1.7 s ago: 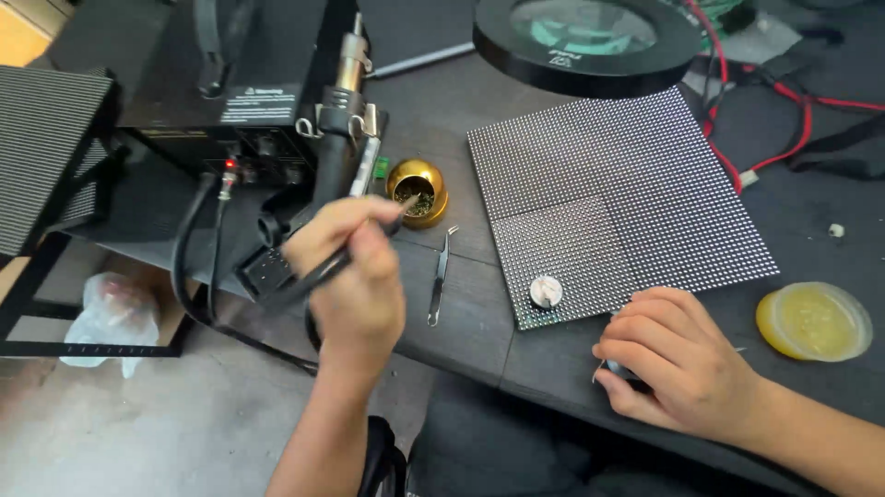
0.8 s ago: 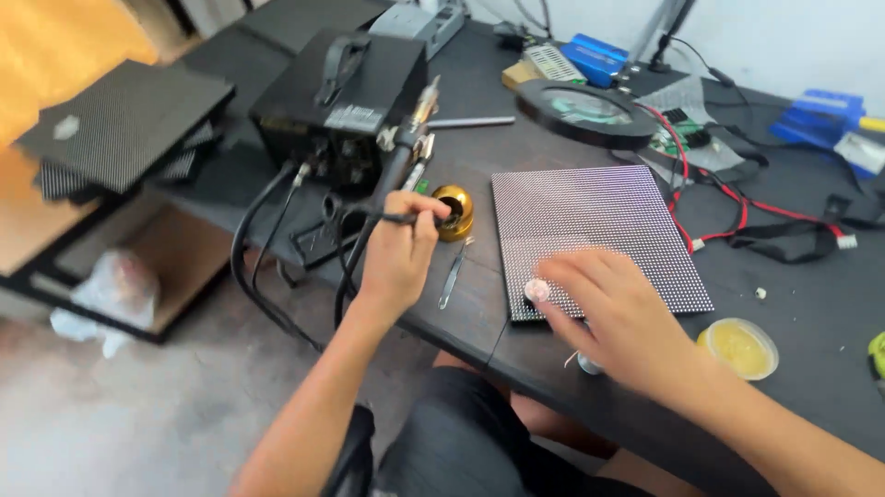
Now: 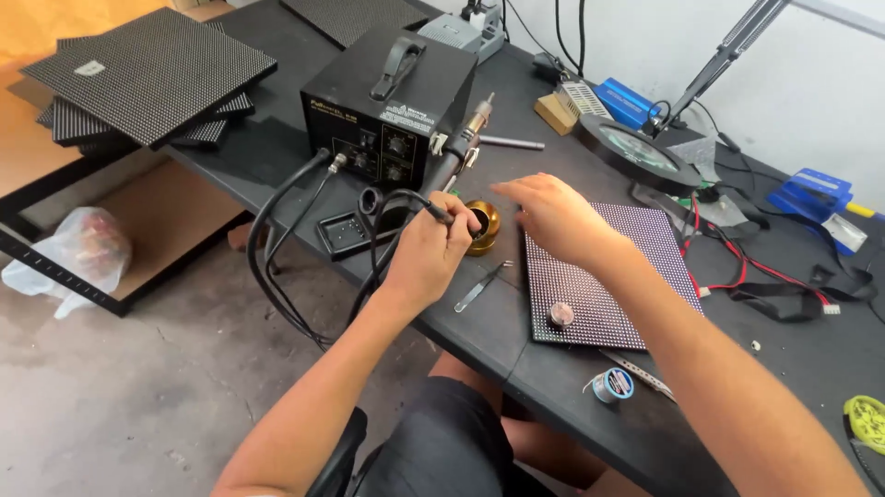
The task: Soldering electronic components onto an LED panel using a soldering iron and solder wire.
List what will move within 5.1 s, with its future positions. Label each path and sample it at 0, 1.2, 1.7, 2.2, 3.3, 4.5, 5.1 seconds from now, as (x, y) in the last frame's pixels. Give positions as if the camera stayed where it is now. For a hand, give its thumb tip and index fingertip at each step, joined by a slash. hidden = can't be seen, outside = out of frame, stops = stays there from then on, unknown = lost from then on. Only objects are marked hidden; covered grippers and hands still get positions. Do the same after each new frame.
soldering iron: (442, 215) (447, 263) (663, 436) (784, 469) (731, 418) (694, 406) (675, 389)
blue spool of solder wire: (613, 385) (613, 385) (613, 385) (632, 388) (458, 255) stops
dark metal tweezers: (480, 287) (480, 287) (480, 287) (480, 287) hidden (483, 279) (527, 281)
left hand: (459, 216)/(466, 223) (451, 257)/(461, 252) (656, 480)/(682, 454) (659, 437)/(683, 386) (596, 321)/(617, 309) (502, 284)/(491, 279) (583, 265)/(584, 261)
right hand: (524, 215)/(494, 189) (521, 230)/(500, 191) (662, 449)/(659, 439) (784, 470)/(804, 467) (734, 410)/(733, 400) (699, 406)/(702, 399) (685, 395)/(686, 389)

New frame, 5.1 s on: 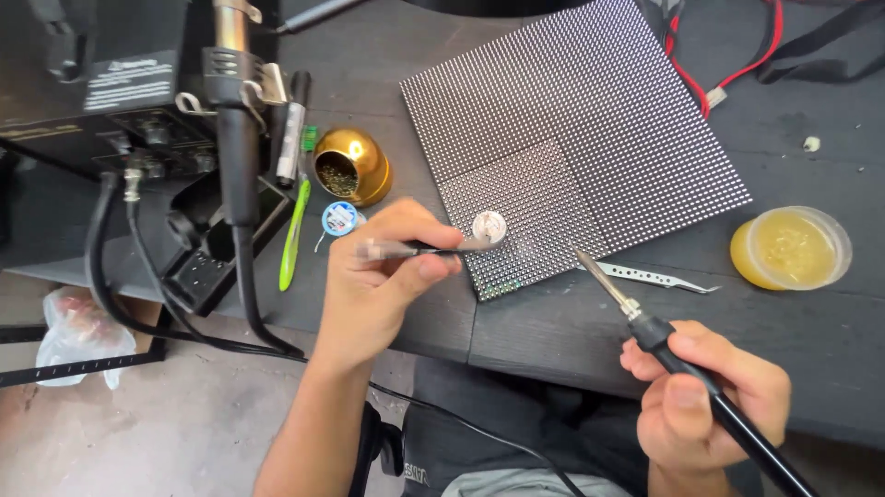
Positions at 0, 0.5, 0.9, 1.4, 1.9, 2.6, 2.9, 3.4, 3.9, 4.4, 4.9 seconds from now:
soldering iron: (671, 356) (636, 339) (648, 377) (641, 368) (637, 371) (633, 371) (621, 351) (624, 356) (622, 361) (623, 364) (651, 393)
dark metal tweezers: (422, 248) (454, 229) (451, 245) (451, 249) (455, 248) (441, 235) (430, 261) (445, 287) (451, 293) (450, 295) (442, 288)
left hand: (440, 258)/(449, 238) (473, 205)/(471, 204) (482, 213)/(475, 212) (489, 214)/(478, 209) (490, 216)/(479, 210) (469, 195)/(458, 201) (456, 206)/(440, 207) (469, 232)/(452, 224) (483, 238)/(460, 227) (483, 235)/(462, 226) (476, 230)/(456, 224)
right hand: (684, 379)/(690, 340) (661, 370)/(651, 341) (672, 388)/(633, 385) (667, 382)/(628, 383) (664, 386)/(628, 387) (661, 383)/(625, 392) (647, 360)/(618, 375) (633, 391)/(616, 384) (639, 397)/(617, 382) (644, 397)/(620, 381) (651, 430)/(630, 399)

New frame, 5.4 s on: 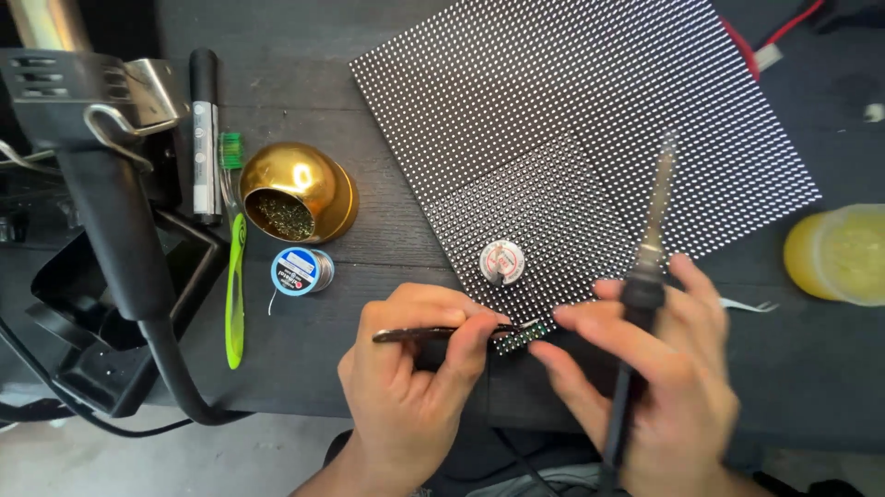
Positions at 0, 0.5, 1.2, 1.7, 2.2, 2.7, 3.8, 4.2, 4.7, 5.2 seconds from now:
soldering iron: (640, 304) (606, 313) (616, 322) (615, 323) (658, 334) (713, 425) (657, 408) (656, 403) (677, 406) (660, 394)
dark metal tweezers: (442, 331) (430, 352) (433, 358) (431, 351) (429, 348) (452, 327) (476, 304) (482, 302) stops
left hand: (482, 324)/(452, 321) (473, 341)/(443, 337) (478, 351)/(446, 340) (468, 346)/(442, 337) (465, 339)/(441, 333) (481, 314)/(465, 316) (517, 294)/(487, 292) (523, 294)/(493, 292) (527, 296)/(499, 297) (528, 291)/(499, 298)
right hand: (548, 344)/(593, 326) (537, 337)/(556, 335) (540, 343)/(560, 341) (539, 342)/(558, 340) (589, 372)/(607, 360) (731, 449)/(748, 433) (678, 411)/(679, 435) (683, 406)/(682, 427) (696, 414)/(688, 429) (690, 391)/(691, 413)

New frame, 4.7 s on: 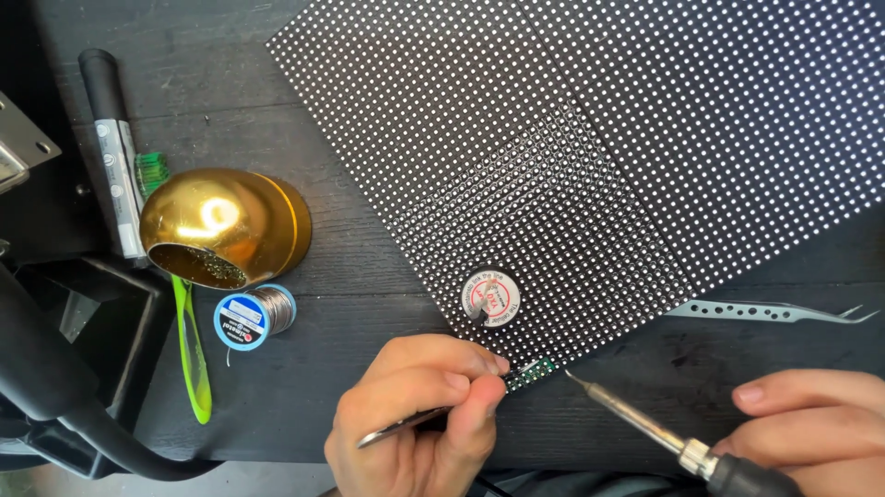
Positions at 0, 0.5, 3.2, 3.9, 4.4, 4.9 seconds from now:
soldering iron: (723, 472) (699, 465) hidden (813, 484) (747, 472) (732, 468)
dark metal tweezers: (429, 413) (430, 414) (423, 477) (430, 418) (444, 419) (453, 421)
left hand: (493, 388)/(452, 393) (495, 380)/(455, 390) (477, 480)/(457, 465) (492, 388)/(463, 397) (509, 395)/(468, 397) (523, 392)/(482, 399)
right hand: (750, 495)/outside (743, 473)/(743, 491) unknown

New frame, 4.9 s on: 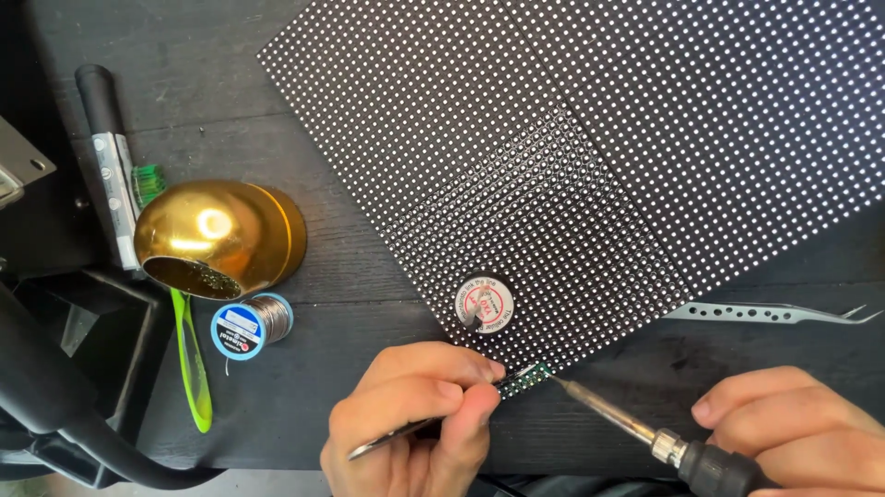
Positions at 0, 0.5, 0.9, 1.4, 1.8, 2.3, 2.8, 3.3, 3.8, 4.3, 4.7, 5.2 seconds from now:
soldering iron: (708, 467) (702, 464) (699, 461) (696, 458) (710, 464) (715, 467) (707, 469) (700, 470) (693, 469) (689, 468) (690, 467) (704, 468)
dark metal tweezers: (419, 424) (424, 428) (423, 427) (423, 429) (420, 430) (417, 431) (406, 435) (411, 436) stops
right hand: outside outside outside outside/(740, 493) outside outside outside (757, 496)/(753, 495) outside outside/(740, 496) outside (751, 496)/(758, 493)

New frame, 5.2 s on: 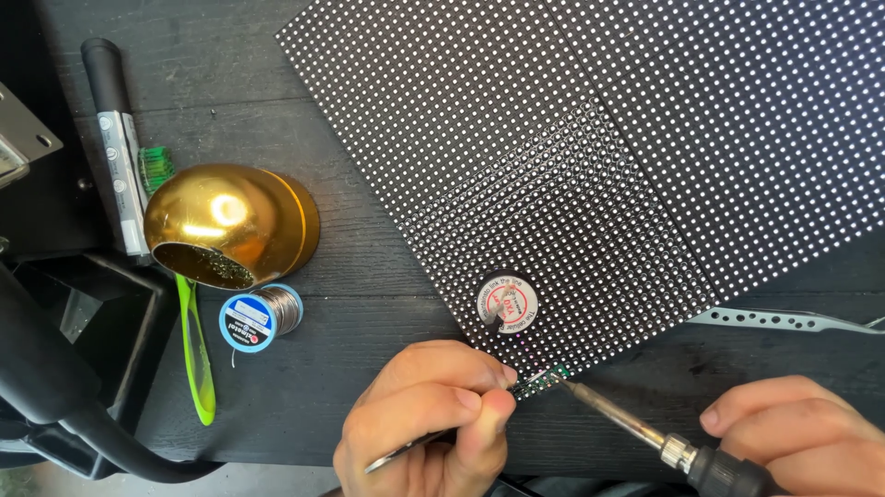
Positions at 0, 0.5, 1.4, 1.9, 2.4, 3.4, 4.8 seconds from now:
soldering iron: (716, 471) (709, 470) (769, 496) (726, 479) (712, 476) stops
dark metal tweezers: (431, 436) (433, 434) (417, 439) (407, 444) stops
left hand: (504, 395)/(462, 410) (503, 393)/(462, 408) (488, 414)/(452, 417) (479, 412)/(443, 418) stops

